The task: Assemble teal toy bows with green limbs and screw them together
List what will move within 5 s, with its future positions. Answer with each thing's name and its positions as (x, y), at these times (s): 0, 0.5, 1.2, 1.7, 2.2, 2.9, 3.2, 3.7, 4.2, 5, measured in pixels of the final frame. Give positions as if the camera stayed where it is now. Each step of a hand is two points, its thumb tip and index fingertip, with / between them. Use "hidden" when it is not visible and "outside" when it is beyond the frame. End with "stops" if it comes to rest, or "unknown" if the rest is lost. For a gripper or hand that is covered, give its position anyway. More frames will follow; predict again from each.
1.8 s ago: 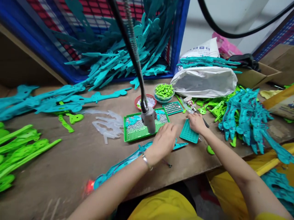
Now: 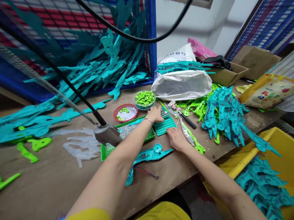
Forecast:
teal bow body half: (140, 158) (140, 158) (140, 158) (140, 158) (106, 183) (114, 180) (120, 176) (126, 174) (126, 174) (122, 177)
teal tray full of button batteries: (164, 113) (167, 121) (165, 119) (158, 123) stops
thin red and blue LED wire: (95, 192) (95, 192) (95, 192) (95, 192) (95, 192) (95, 192) (95, 192) (95, 192) (95, 192) (93, 200)
left hand: (163, 120)/(162, 106) (166, 129)/(166, 111) (164, 124)/(164, 112) unknown
right hand: (169, 135)/(165, 134) (173, 133)/(169, 130) (173, 131)/(171, 131) (171, 132)/(168, 132) (156, 154)/(153, 152) (154, 172)/(154, 171) (159, 186)/(155, 181) (151, 188)/(148, 183) (150, 187)/(154, 175) (107, 198)/(102, 202)

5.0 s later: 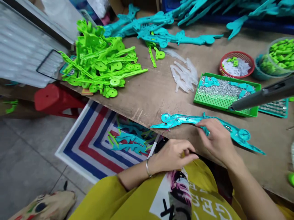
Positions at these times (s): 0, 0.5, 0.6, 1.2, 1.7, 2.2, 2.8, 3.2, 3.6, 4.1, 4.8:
thin red and blue LED wire: (188, 120) (178, 118) (178, 117) (181, 115) (222, 112) (223, 121) (223, 121) (261, 146) (237, 144) (232, 144) (216, 140)
left hand: (197, 157)/(193, 153) (166, 131)/(158, 118) (167, 132)/(158, 117) (178, 120)/(178, 111) (216, 119)/(218, 115) (228, 124)/(230, 115) (229, 123)/(227, 111) (189, 102)/(188, 107) (168, 101)/(167, 107) (200, 135)/(204, 147) (208, 163)/(212, 153)
right hand: (200, 129)/(196, 128) (180, 116)/(179, 118) (179, 116)/(177, 118) (191, 114)/(190, 114) (250, 118)/(250, 117) (238, 129)/(248, 118) (242, 135)/(249, 130) unknown

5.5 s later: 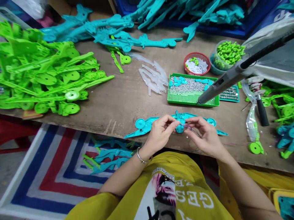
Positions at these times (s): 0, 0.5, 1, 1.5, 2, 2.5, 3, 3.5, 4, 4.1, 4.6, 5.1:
thin red and blue LED wire: (185, 126) (185, 123) (184, 122) (191, 120) (191, 119) (189, 119) (188, 120) stops
left hand: (179, 122)/(176, 126) (177, 122)/(175, 126) (180, 125)/(179, 126) (179, 129)/(176, 119) (174, 130)/(172, 121) (171, 128)/(170, 120) (171, 123)/(169, 124) (176, 119)/(176, 121) (177, 121)/(178, 122) (177, 121)/(177, 122) (178, 123)/(178, 123) (178, 124)/(179, 124)
right hand: (186, 131)/(185, 122) (188, 122)/(186, 121) (187, 123)/(185, 122) (192, 118)/(190, 119) (191, 116)/(190, 118) (189, 116)/(187, 117) (190, 119)/(189, 121) (193, 120)/(191, 121) (191, 121)/(189, 122) (191, 121)/(189, 121) (190, 121)/(188, 121) (191, 122)/(190, 123)

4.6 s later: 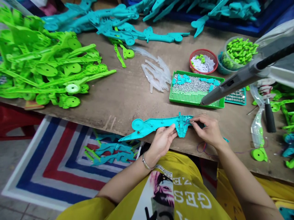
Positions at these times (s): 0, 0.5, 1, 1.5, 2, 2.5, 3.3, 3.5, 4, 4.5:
thin red and blue LED wire: (190, 122) (190, 123) (188, 125) (187, 125) (187, 125) (183, 126) (184, 127) (183, 127) (177, 127) (176, 129)
left hand: (179, 124)/(179, 124) (179, 125)/(180, 125) (179, 125)/(180, 127) (177, 129)/(176, 127) (177, 126)/(177, 127) (170, 124)/(173, 125) (169, 125)/(172, 126) (169, 126)/(172, 127) (164, 126)/(167, 127) (165, 130)/(169, 130)
right hand: (192, 122)/(190, 123) (192, 123)/(191, 125) (190, 125)/(188, 127) (189, 125)/(188, 127) (189, 126)/(188, 127) (184, 128)/(183, 125) (187, 131)/(188, 131) (186, 128)/(185, 129) (191, 123)/(188, 119) (186, 128)/(182, 120)

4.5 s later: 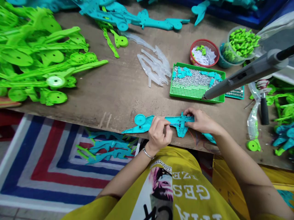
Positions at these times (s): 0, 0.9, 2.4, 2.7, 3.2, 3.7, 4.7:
teal bow body half: (181, 123) (184, 123) (188, 116) (188, 116) (195, 116) (193, 119) (193, 119)
thin red and blue LED wire: (177, 125) (172, 123) (175, 116) (172, 115) (175, 111) (163, 105) (169, 102)
green bow limb with white disc: (69, 74) (69, 74) (69, 74) (69, 74) (69, 74) (69, 74) (79, 68)
left hand: (168, 126)/(171, 126) (152, 121)/(153, 120) (121, 118)/(114, 119) (129, 118)/(123, 120) (134, 108)/(132, 110) (136, 108)/(138, 107) (77, 70)/(84, 67)
right hand: (187, 123)/(183, 115) (194, 119)/(185, 116) (201, 116)/(199, 118) (199, 118)/(196, 118) (209, 113)/(209, 113) (182, 119)/(184, 107) (171, 104)/(170, 103)

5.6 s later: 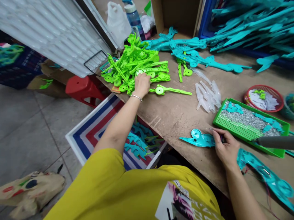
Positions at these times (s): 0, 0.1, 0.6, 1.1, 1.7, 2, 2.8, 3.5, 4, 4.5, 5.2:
thin red and blue LED wire: (212, 130) (212, 130) (215, 133) (214, 134) (214, 136) (213, 136) (193, 128) (192, 129) (195, 127) (191, 130) (191, 131)
green bow limb: (148, 75) (153, 71) (188, 131) (192, 129) (194, 130) (194, 133) (186, 127) (186, 127) (186, 127) (186, 127) (186, 129)
left hand: (153, 80)/(152, 80) (154, 76)/(152, 76) (177, 130)/(190, 132) (178, 124)/(191, 131) (184, 122)/(193, 131) (184, 136)/(194, 132) (188, 130)/(188, 131) (191, 133)/(191, 134) (193, 133)/(193, 134) (187, 134)/(188, 135) (181, 130)/(177, 122)
right hand: (213, 132)/(212, 130) (214, 132)/(212, 130) (216, 134)/(213, 133) (216, 135)/(213, 134) (215, 137)/(212, 136) (215, 137)/(212, 136) (194, 135)/(192, 125) (193, 127)/(189, 126) (196, 125)/(191, 125) (190, 131)/(192, 133) (189, 131)/(190, 135)

